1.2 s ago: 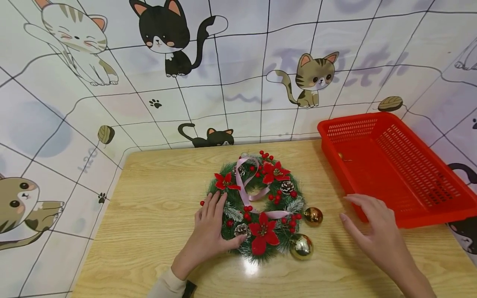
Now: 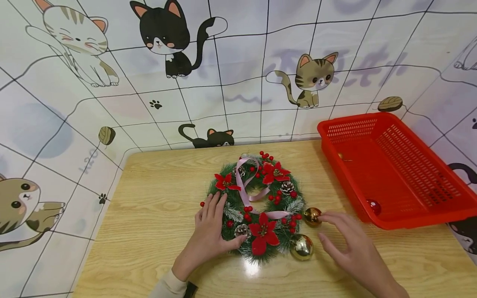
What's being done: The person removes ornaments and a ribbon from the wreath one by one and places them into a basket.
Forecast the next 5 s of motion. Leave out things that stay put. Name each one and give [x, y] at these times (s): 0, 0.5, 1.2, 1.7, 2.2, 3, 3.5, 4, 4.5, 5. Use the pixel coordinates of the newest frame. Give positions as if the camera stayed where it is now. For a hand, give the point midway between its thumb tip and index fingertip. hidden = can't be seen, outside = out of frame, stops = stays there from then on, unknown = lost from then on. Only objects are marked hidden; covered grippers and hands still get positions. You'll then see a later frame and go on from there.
large pale gold bauble: [301, 248] [301, 248] [301, 248] [301, 246] [305, 245] [310, 236] [312, 233] [316, 229] [321, 228] [328, 224]
left hand: [239, 215] [238, 214] [237, 215] [237, 214] [234, 214] [230, 213] stops
right hand: [322, 229] [316, 234] [305, 242] [299, 249] [303, 245] [310, 239] [312, 234] [314, 232] [319, 229] [327, 225]

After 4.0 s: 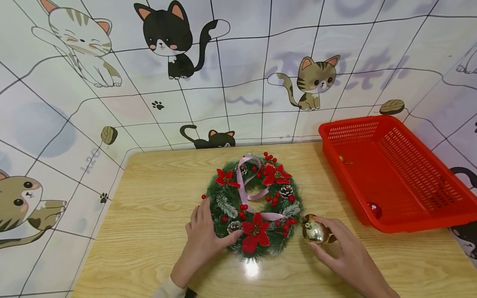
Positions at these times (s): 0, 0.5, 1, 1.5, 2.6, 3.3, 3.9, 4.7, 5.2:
large pale gold bauble: [316, 231] [321, 230] [328, 226] [341, 220] [363, 207] [376, 200] [388, 195] [393, 194] [396, 192]
right hand: [314, 234] [319, 231] [328, 227] [341, 219] [364, 206] [378, 198] [389, 194] [393, 193] [396, 192]

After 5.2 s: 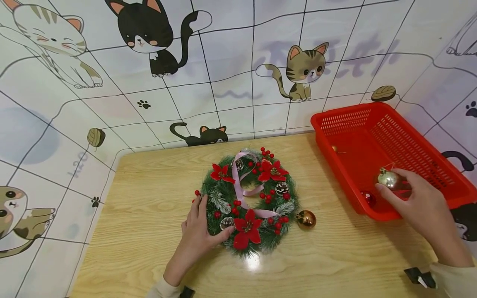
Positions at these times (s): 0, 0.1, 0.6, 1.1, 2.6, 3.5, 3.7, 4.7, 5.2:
large pale gold bauble: [388, 181] [389, 181] [387, 183] [387, 183] [386, 185] [378, 182] stops
right hand: [389, 181] [388, 181] [390, 181] [390, 183] [386, 189] [385, 184] [386, 179] [371, 173] [345, 187]

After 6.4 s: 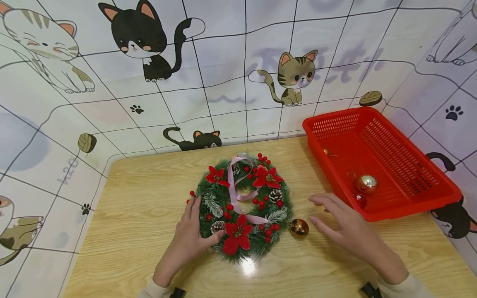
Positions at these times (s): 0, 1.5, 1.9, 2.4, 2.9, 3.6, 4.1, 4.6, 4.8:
shiny copper bauble: [299, 228] [299, 227] [306, 223] [307, 219] [311, 216] [312, 213] [316, 210] [319, 207] [321, 206]
right hand: [313, 212] [299, 229] [306, 224] [307, 221] [311, 217] [312, 215] [317, 211] [321, 208] [324, 206]

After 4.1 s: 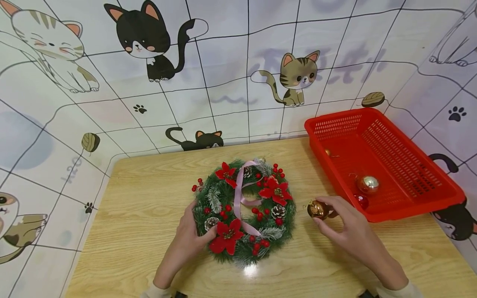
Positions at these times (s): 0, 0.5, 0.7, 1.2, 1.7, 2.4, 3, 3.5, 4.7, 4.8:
green Christmas wreath with red flowers and pink ribbon: [244, 212] [244, 213] [245, 214] [245, 214] [245, 214] [246, 214] [248, 216] hidden [250, 220] [251, 220]
shiny copper bauble: [317, 210] [321, 207] [323, 206] [329, 201] [330, 198] [332, 195] [336, 194] [338, 194] [343, 193] [343, 193]
left hand: [209, 214] [209, 213] [209, 213] [207, 209] [212, 211] [219, 219] [220, 218] unknown
right hand: [319, 212] [323, 208] [326, 207] [331, 202] [332, 200] [335, 197] [339, 196] [342, 195] [345, 194] [345, 194]

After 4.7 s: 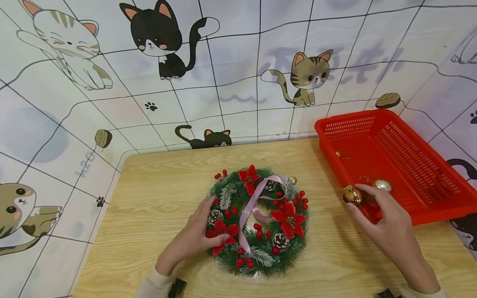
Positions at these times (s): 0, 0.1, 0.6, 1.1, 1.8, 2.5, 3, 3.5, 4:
green Christmas wreath with red flowers and pink ribbon: [257, 220] [257, 220] [257, 220] [257, 221] [257, 222] [259, 225] [258, 229] [256, 231] [255, 232]
shiny copper bauble: [353, 196] [353, 196] [353, 196] [355, 196] [356, 195] [362, 195] [364, 193] [368, 192] [371, 192]
right hand: [356, 197] [356, 197] [356, 197] [358, 197] [359, 196] [364, 195] [367, 194] [371, 192] [375, 191]

